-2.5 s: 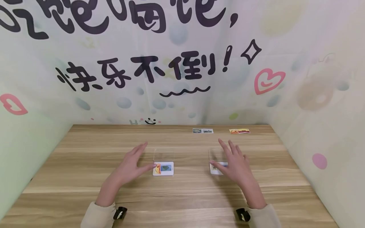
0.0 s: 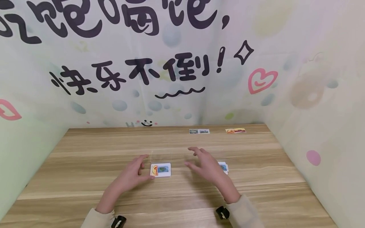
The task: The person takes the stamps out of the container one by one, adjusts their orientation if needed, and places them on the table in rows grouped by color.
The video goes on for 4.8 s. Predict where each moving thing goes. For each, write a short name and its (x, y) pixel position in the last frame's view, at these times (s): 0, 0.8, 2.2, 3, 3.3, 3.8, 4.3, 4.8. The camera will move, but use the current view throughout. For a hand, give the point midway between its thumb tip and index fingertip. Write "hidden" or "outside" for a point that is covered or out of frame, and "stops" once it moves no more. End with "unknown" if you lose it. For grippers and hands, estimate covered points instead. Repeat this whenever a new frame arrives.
right hand: (187, 156) (177, 160) (169, 165) (168, 168) (168, 168) (169, 167) (171, 166) (171, 165)

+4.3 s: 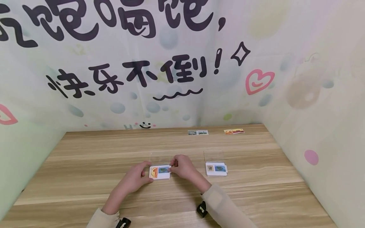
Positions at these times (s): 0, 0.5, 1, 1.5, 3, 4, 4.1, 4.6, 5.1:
blue stamp: (164, 170) (165, 169) (165, 168) (166, 167) (166, 164) (168, 160) (168, 160) (169, 158) (171, 156)
right hand: (169, 168) (170, 167) (170, 166) (170, 165) (170, 162) (172, 158) (172, 157) (174, 155) (175, 153)

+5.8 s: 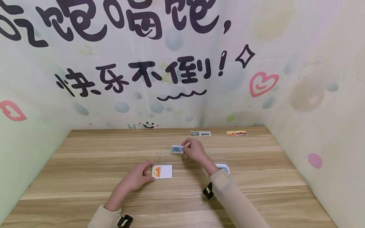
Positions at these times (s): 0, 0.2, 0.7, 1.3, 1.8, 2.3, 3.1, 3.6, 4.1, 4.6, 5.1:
blue stamp: (177, 149) (178, 148) (179, 147) (181, 145) (183, 143) (184, 142) (186, 140) (186, 139) (187, 138) (188, 136) (189, 135)
right hand: (181, 147) (182, 146) (183, 144) (185, 143) (186, 142) (188, 140) (189, 138) (190, 137) (191, 137) (192, 135) (193, 134)

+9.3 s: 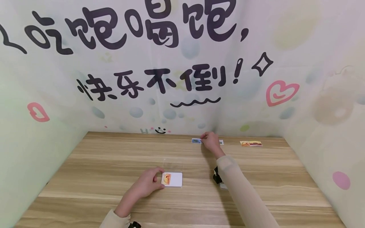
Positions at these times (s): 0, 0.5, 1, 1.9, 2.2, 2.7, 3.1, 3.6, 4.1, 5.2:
right hand: (200, 139) (200, 139) (200, 139) (199, 141) (198, 143) (195, 144) (192, 146) (189, 149) (185, 153) (179, 160)

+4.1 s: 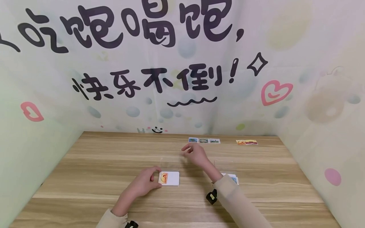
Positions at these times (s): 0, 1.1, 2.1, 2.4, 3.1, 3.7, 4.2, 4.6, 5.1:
right hand: (182, 152) (176, 159) (170, 168) (169, 169) (166, 173) (166, 175) stops

